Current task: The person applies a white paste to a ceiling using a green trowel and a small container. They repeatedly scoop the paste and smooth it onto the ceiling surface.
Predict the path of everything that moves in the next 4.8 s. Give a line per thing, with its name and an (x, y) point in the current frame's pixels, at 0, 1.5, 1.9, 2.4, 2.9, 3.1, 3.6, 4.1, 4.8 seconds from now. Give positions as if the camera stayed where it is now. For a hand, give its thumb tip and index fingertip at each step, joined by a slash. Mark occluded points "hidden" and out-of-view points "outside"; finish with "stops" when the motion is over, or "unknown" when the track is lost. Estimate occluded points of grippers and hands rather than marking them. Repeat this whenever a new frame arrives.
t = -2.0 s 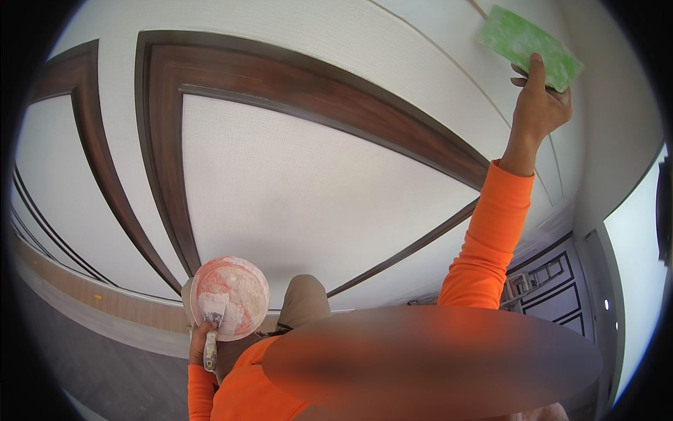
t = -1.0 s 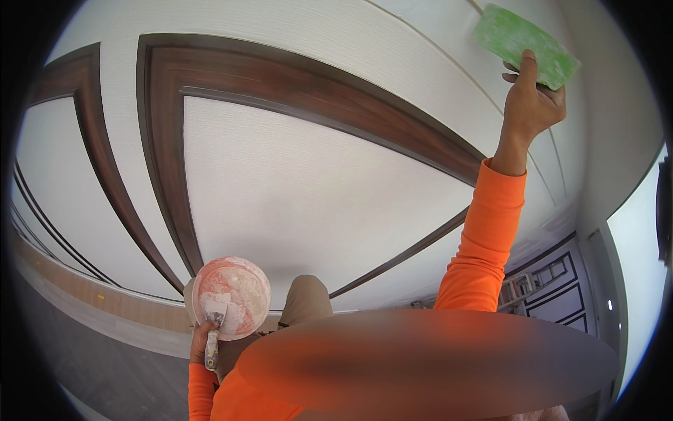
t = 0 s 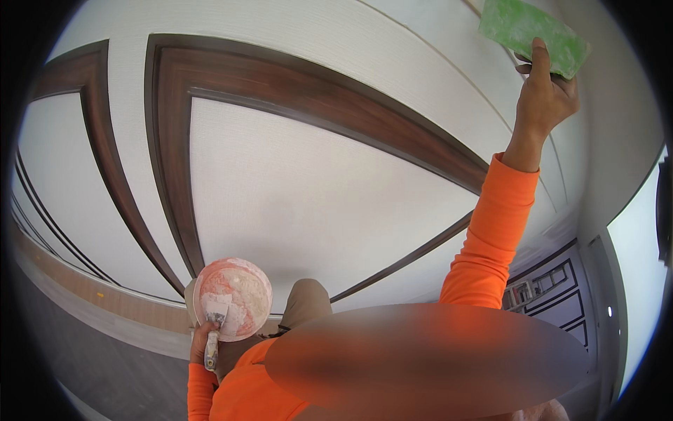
green plastic trowel: (534, 35) (528, 29) (524, 24) (525, 23) (524, 17) (527, 20) (529, 32) (526, 35) (533, 44)
right hand: (538, 43)/(541, 46) (526, 31)/(529, 33) (525, 26)/(529, 29) (528, 27)/(532, 28) (528, 16)/(532, 19) (527, 17)/(533, 20) (527, 33)/(532, 36) (526, 37)/(530, 39) (532, 48)/(534, 50)

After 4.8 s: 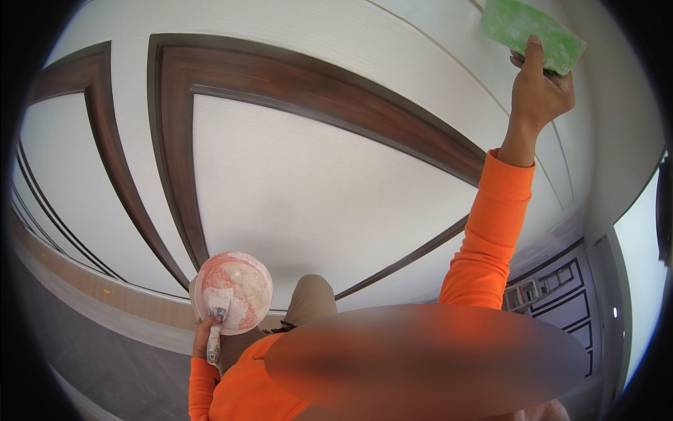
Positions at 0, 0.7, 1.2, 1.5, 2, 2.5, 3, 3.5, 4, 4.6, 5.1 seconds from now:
green plastic trowel: (532, 34) (528, 30) (514, 17) (508, 11) (514, 20) (516, 21) (527, 29) (528, 32) (524, 29) (524, 31) (519, 32)
right hand: (531, 38)/(533, 41) (527, 32)/(532, 34) (518, 9)/(514, 11) (512, 3)/(508, 6) (517, 18)/(521, 20) (519, 15)/(518, 18) (526, 27)/(531, 29) (528, 32)/(532, 34) (522, 28)/(526, 32) (522, 33)/(527, 36) unknown

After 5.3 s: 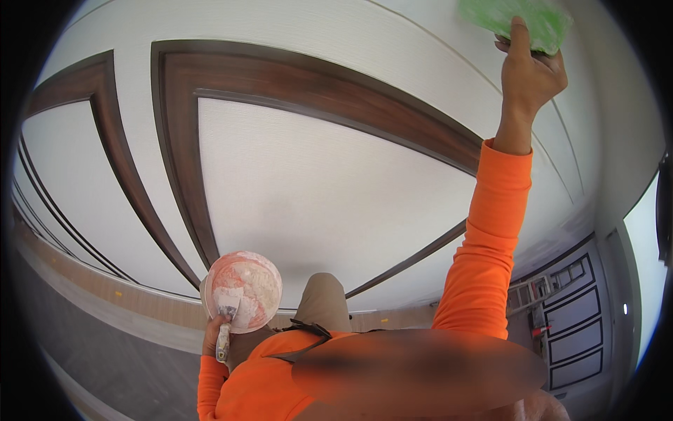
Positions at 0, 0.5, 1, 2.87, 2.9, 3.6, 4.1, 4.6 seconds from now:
green plastic trowel: (515, 19) (522, 24) (518, 24) (289, 269) (288, 269) (300, 275) (306, 274) (313, 286)
right hand: (516, 19)/(521, 21) (521, 24)/(526, 28) (521, 28)/(526, 31) (301, 273)/(305, 253) (302, 272)/(306, 253) (315, 274)/(319, 257) (319, 272)/(322, 250) (323, 278)/(324, 258)

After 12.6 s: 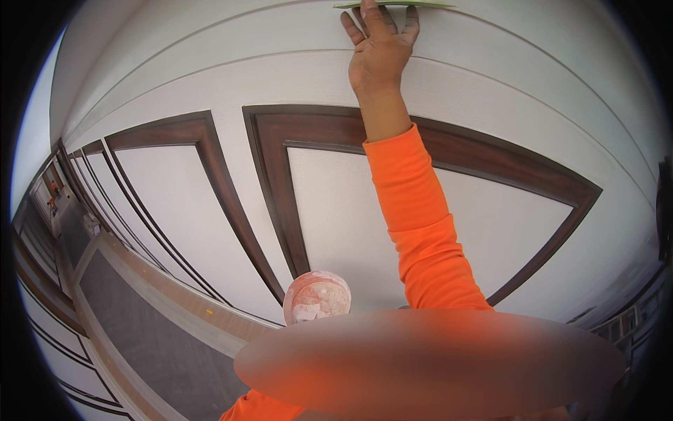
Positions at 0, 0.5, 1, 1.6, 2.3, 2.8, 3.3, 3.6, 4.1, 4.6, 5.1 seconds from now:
green plastic trowel: (397, 4) (406, 6) (358, 11) hidden hidden (395, 78) (468, 88) (463, 55) (448, 39) (453, 37) (456, 39)
right hand: (364, 6)/(402, 4) (380, 4)/(414, 4) (353, 11)/(394, 9) (374, 4)/(410, 3) (346, 6)/(388, 4) (399, 95)/(393, 59) (478, 113)/(481, 97) (492, 85)/(480, 63) (477, 62)/(462, 44) stops

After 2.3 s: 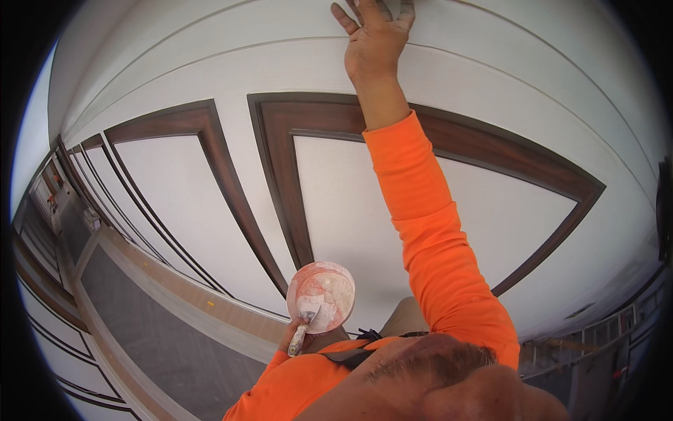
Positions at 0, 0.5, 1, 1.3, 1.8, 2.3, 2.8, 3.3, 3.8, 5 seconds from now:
green plastic trowel: hidden (407, 66) (479, 79) (474, 46) (458, 29) (463, 27) (466, 29) (475, 32) (464, 32) (469, 33)
right hand: outside (412, 82)/(405, 47) (488, 104)/(492, 89) (503, 77)/(491, 55) (487, 53)/(473, 34) (488, 51)/(471, 30) (491, 51)/(474, 30) (500, 55)/(485, 35) (486, 49)/(469, 30) (489, 49)/(473, 29)

